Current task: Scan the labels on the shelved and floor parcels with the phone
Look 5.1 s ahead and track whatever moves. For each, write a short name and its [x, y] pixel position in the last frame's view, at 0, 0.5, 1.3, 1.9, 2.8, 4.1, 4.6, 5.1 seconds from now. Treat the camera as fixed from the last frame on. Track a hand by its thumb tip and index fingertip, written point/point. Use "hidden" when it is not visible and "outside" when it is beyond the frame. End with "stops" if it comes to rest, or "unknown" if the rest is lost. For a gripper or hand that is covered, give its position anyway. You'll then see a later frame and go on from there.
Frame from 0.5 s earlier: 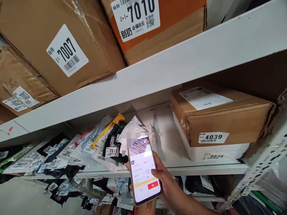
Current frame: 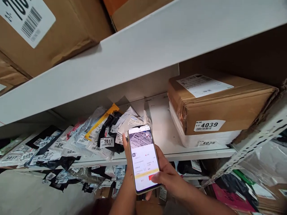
smartphone: [144, 159] [162, 153] [162, 149] [163, 150] [168, 162] [152, 157] stops
right hand: [149, 180]/[146, 143] [166, 169]/[165, 141] [164, 166]/[164, 141] [166, 166]/[166, 141] [173, 181]/[171, 149] [156, 168]/[152, 142] [155, 169]/[151, 142] [156, 173]/[153, 142]

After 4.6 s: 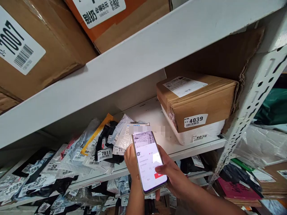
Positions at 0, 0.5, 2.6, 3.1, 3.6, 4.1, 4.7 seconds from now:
smartphone: [150, 161] [150, 160] [213, 198] [223, 206] [234, 212] [235, 213] outside
small white plastic mailer: [139, 128] [139, 128] [142, 135] stops
right hand: [154, 171]/[148, 145] [156, 175]/[150, 145] [211, 197]/[209, 185] outside/[223, 192] outside/[232, 197] [243, 214]/[230, 198] outside/[244, 199]

